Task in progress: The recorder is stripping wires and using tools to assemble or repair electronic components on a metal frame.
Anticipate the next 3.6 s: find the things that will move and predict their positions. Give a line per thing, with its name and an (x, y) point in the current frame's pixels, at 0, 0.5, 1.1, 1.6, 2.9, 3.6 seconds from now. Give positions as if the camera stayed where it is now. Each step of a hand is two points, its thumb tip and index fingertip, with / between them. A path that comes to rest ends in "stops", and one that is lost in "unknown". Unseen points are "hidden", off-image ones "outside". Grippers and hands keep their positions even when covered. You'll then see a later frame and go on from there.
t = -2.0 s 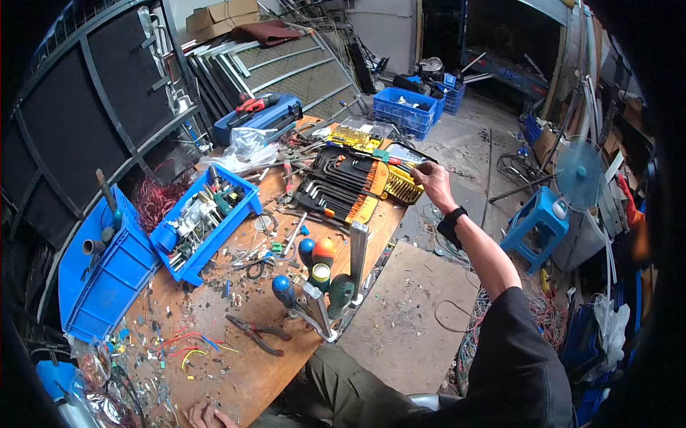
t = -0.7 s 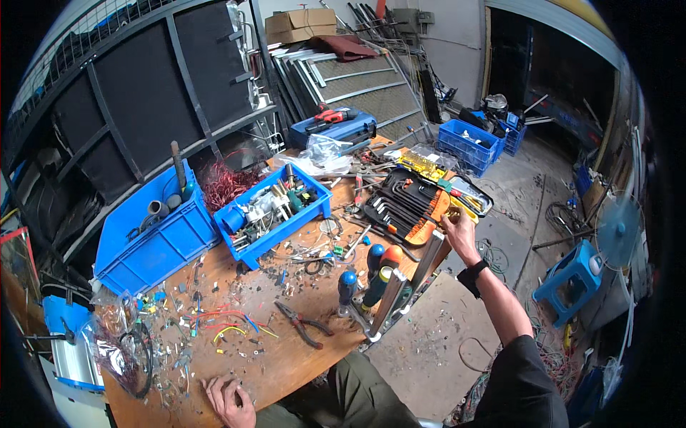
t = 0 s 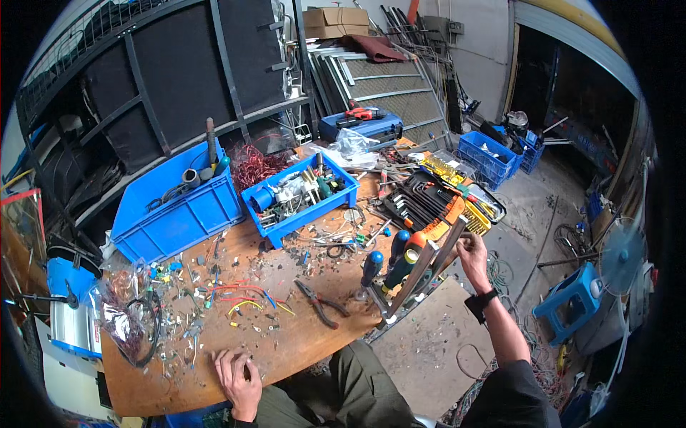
left hand: (248, 363)/(246, 357) (247, 361)/(245, 354) (246, 357)/(243, 350) (250, 356)/(246, 349) (251, 356)/(248, 349) (207, 370)/(205, 365)
right hand: (460, 243)/(462, 237) (458, 347)/(455, 339) (445, 353)/(442, 342) (440, 349)/(439, 340) (355, 331)/(353, 321) (333, 312)/(337, 288)

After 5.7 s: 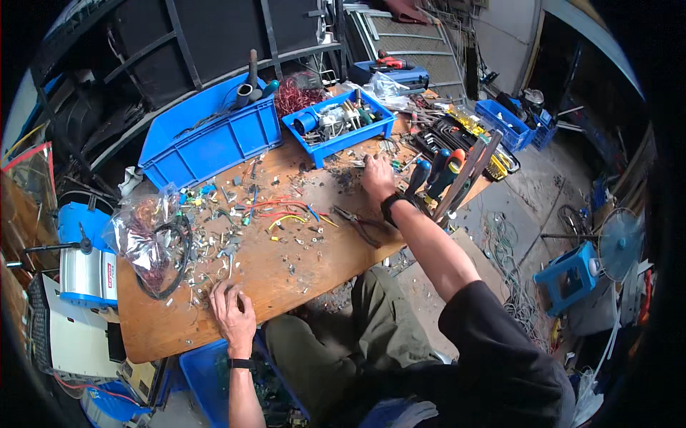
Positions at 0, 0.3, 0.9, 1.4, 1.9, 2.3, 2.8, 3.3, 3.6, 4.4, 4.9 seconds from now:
red-handled long-nose pliers: (358, 223) (358, 223) (358, 223) (358, 223) (358, 223) (358, 223) (358, 223) (358, 223) (357, 221) (380, 148) (384, 152)
thin metal hex key: (361, 164) (365, 163) (437, 177) (496, 191) (460, 137) (452, 132) hidden hidden hidden hidden hidden
right hand: (366, 171)/(365, 162) (371, 170)/(372, 168) (369, 228)/(368, 220) (497, 196)/(496, 194) (460, 144)/(459, 138) (460, 141)/(458, 133) (504, 213)/(509, 216) (376, 249)/(377, 230) (366, 234)/(368, 216) (378, 150)/(386, 150) (385, 149)/(392, 150)

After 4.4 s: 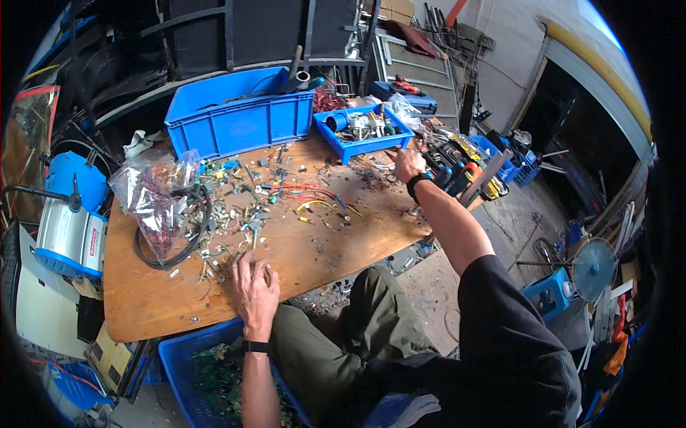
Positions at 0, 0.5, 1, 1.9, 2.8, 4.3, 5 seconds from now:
red-handled long-nose pliers: (397, 158) (395, 164) (373, 185) (302, 156) (250, 180) (250, 183) (237, 216)
bunch of red, yellow and blue wire scraps: (314, 197) (314, 197) (314, 197) (314, 197) (247, 195) (229, 185) (232, 186)
left hand: (267, 268)/(264, 262) (267, 273)/(264, 268) (269, 270)/(265, 265) (266, 271)/(261, 267) (261, 272)/(259, 264) (258, 274)/(256, 262) (236, 283)/(225, 279)
right hand: (394, 160)/(400, 162) (396, 161)/(401, 163) (385, 184)/(387, 185) (309, 160)/(318, 168) (251, 177)/(264, 179) (258, 174)/(255, 174) (248, 217)/(240, 216)

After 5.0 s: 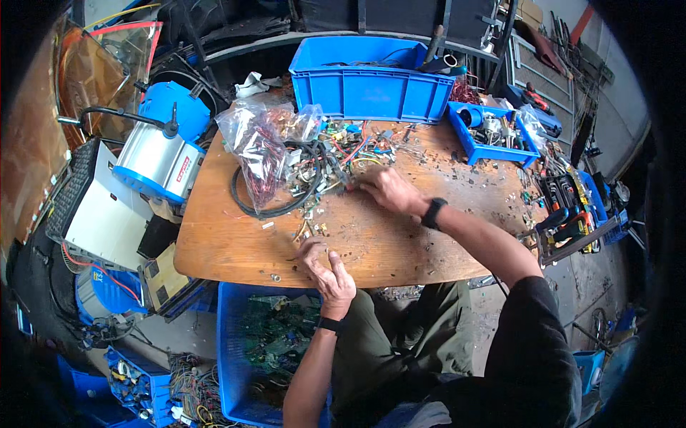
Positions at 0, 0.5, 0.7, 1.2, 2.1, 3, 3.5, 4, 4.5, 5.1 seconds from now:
red-handled long-nose pliers: (352, 183) (390, 183) (377, 170) (394, 149) (482, 222) (478, 232) stops
small gray metal component: hidden hidden hidden hidden hidden hidden (302, 149) (333, 165) (388, 203) (449, 271)
left hand: (332, 252)/(322, 244) (331, 251)/(325, 244) (334, 252)/(327, 245) (338, 248)/(332, 242) (337, 241)/(329, 235) (320, 176)/(315, 170) (321, 166)/(315, 151) (343, 168)/(336, 154) (385, 211)/(384, 199) (439, 275)/(438, 264)
right hand: (364, 187)/(355, 183) (401, 183)/(394, 180) (390, 173)/(385, 166) (406, 139)/(403, 136) (493, 234)/(489, 225) (480, 241)/(485, 225) (480, 242)/(485, 228) (480, 241)/(485, 229) (480, 240)/(484, 228) (458, 275)/(458, 265)

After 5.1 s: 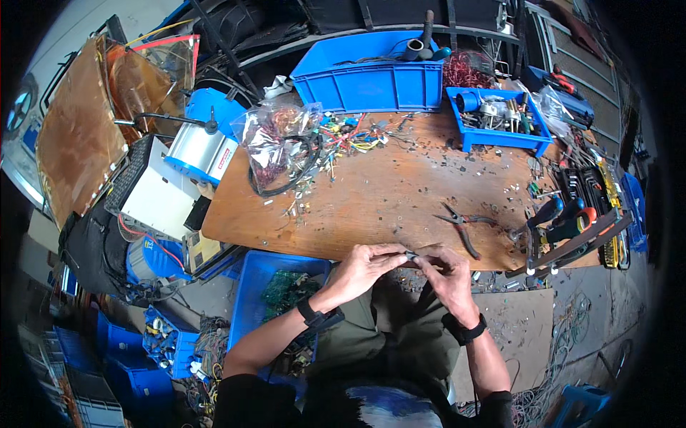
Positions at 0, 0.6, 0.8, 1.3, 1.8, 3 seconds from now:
small gray metal component: (411, 256) (470, 226) (470, 226) hidden hidden hidden
small dark metal component: hidden hidden (309, 144) (360, 197) (419, 311) hidden
left hand: (397, 258)/(402, 248) (315, 161)/(320, 148) (314, 158)/(318, 147) (355, 200)/(354, 198) (413, 314)/(407, 306) (370, 309)/(369, 302)
right hand: (419, 262)/(420, 252) (468, 229)/(468, 223) (469, 230)/(469, 222) (470, 228)/(471, 219) (421, 314)/(417, 303) (481, 350)/(478, 348)

